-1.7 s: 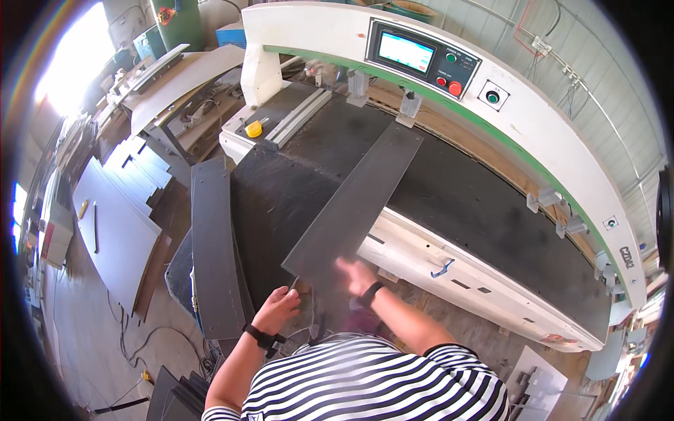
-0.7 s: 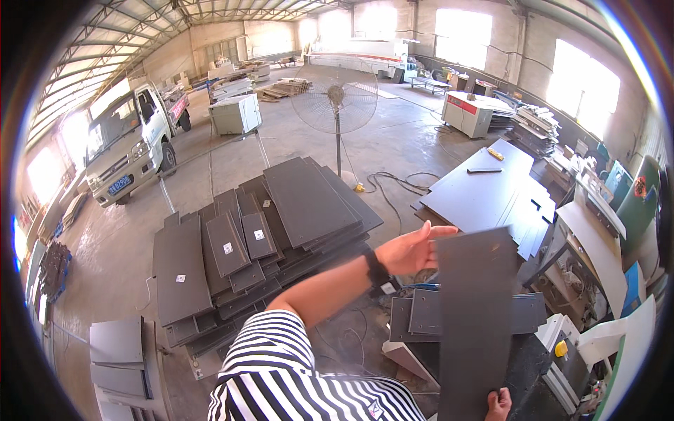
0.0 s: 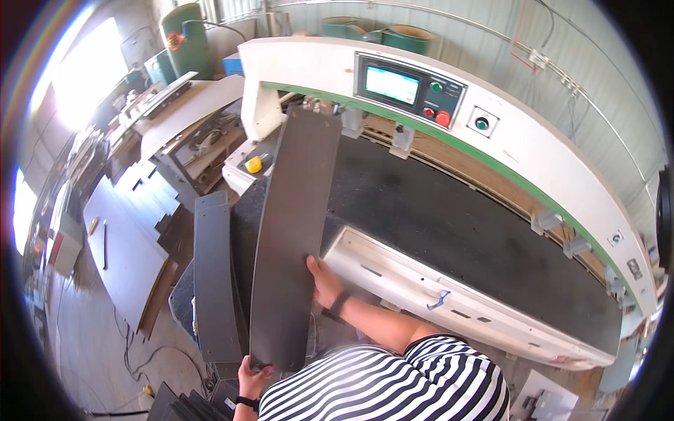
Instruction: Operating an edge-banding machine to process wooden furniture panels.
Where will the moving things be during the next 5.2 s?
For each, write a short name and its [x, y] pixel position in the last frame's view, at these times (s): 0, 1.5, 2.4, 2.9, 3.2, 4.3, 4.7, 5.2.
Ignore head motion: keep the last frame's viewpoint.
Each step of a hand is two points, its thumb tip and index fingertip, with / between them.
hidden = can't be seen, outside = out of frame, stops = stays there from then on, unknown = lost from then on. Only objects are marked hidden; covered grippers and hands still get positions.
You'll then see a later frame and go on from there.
long dark grey panel: [292, 232] [356, 220] [354, 227] stops
long dark grey panel: [214, 276] [214, 276] [215, 285] [224, 281] [235, 284] [236, 265] stops
long dark grey panel: hidden hidden [219, 286] [226, 282] [239, 284] hidden hidden hidden
long dark grey panel: [224, 284] [224, 284] [224, 284] [233, 290] [242, 291] [242, 280] stops
air blow gun with red trigger: [194, 316] [194, 316] [194, 316] [194, 316] [194, 316] [217, 366] [242, 345] [275, 284]
left hand: [270, 365]/[261, 356] [292, 305]/[301, 306] [215, 346]/[201, 345] [242, 344]/[228, 333] [255, 355]/[239, 342] [205, 382]/[201, 360] [228, 367]/[225, 343] [258, 307]/[259, 279]
right hand: [310, 254]/[303, 257] [468, 138]/[476, 134] [296, 299]/[297, 303] [263, 342]/[281, 349] [275, 357]/[289, 361] [347, 286]/[347, 294] [358, 280]/[356, 285] [359, 277]/[356, 284]

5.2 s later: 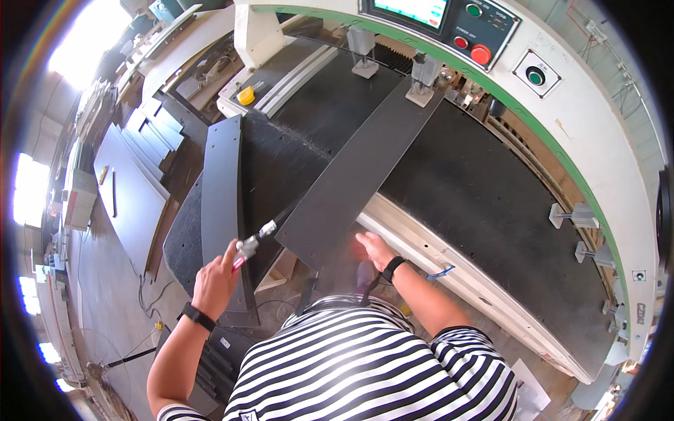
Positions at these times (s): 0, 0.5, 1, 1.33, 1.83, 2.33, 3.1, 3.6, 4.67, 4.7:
long dark grey panel: [358, 172] [358, 172] [358, 172] [358, 172] [358, 172] [370, 173] [414, 229] [506, 264] stops
long dark grey panel: [221, 210] [221, 210] [221, 210] [221, 210] [221, 210] [221, 210] [227, 217] [230, 210] [339, 221] [345, 215]
long dark grey panel: hidden hidden hidden hidden hidden hidden [230, 218] [234, 211] [326, 220] [330, 214]
air blow gun with red trigger: [250, 245] [296, 178] [267, 206] [219, 295] [195, 323] [170, 278] [190, 269] stops
left hand: [233, 269]/[234, 238] [279, 201]/[279, 172] [246, 228]/[249, 201] [203, 313]/[204, 287] [192, 341]/[186, 318] [188, 287]/[179, 283] [233, 278]/[209, 259] [231, 281]/[209, 259] [306, 268]/[315, 274] [305, 262]/[313, 267]
right hand: [359, 231]/[356, 238] [363, 230]/[360, 234] [371, 230]/[367, 234] [366, 232]/[361, 237] [357, 210]/[354, 216] [372, 194]/[370, 194] [403, 259]/[397, 257] [471, 261]/[459, 257] [361, 273]/[357, 277] [362, 266]/[356, 270]

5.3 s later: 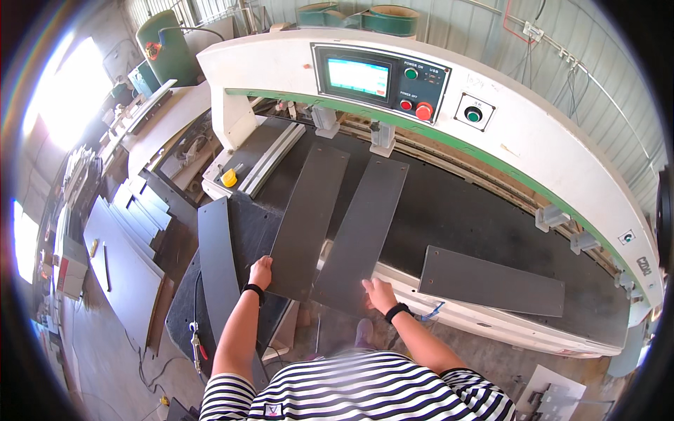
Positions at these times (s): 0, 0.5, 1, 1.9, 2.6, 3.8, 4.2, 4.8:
long dark grey panel: [363, 232] [356, 219] [349, 202] [342, 211] stops
long dark grey panel: [309, 221] [316, 210] [314, 193] [309, 192] [303, 199] stops
left hand: [267, 258]/[266, 259] [300, 251]/[292, 223] [307, 229]/[294, 196] [315, 221]/[296, 190] [295, 272]/[291, 259] [299, 409]/[308, 412] [281, 408]/[289, 411] [271, 401]/[277, 404]
right hand: [361, 281]/[369, 280] [336, 266]/[357, 227] [324, 246]/[351, 211] [391, 179]/[397, 174] [459, 126]/[462, 129] [329, 280]/[328, 284] [323, 302]/[322, 306] [329, 309]/[327, 313]

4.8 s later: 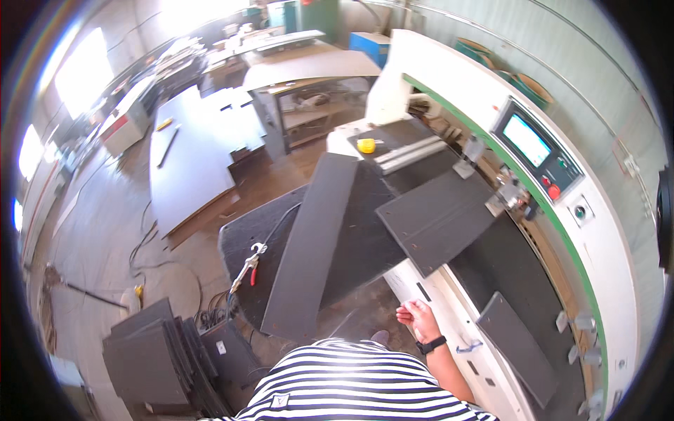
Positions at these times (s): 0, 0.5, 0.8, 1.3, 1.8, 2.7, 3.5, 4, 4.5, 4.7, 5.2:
air blow gun with red trigger: [251, 264] [251, 264] [251, 264] [251, 264] [247, 263] [272, 293] [331, 245] [343, 240] [278, 242] [264, 235] [270, 240]
left hand: [285, 358]/[286, 364] [280, 344]/[280, 350] [278, 349]/[277, 354] [245, 275]/[224, 262] [251, 267]/[237, 262] [255, 302]/[255, 289] [298, 267]/[299, 257] [302, 252]/[309, 240] [259, 254]/[258, 239] [259, 255]/[252, 242] [347, 231]/[353, 210]
right hand: [408, 300]/[403, 302] [402, 300]/[398, 303] [403, 302]/[400, 305] [401, 311]/[398, 314] [426, 329]/[422, 332] [392, 311]/[389, 314] [418, 274]/[413, 280] [424, 272]/[416, 275] [422, 265]/[415, 269] stops

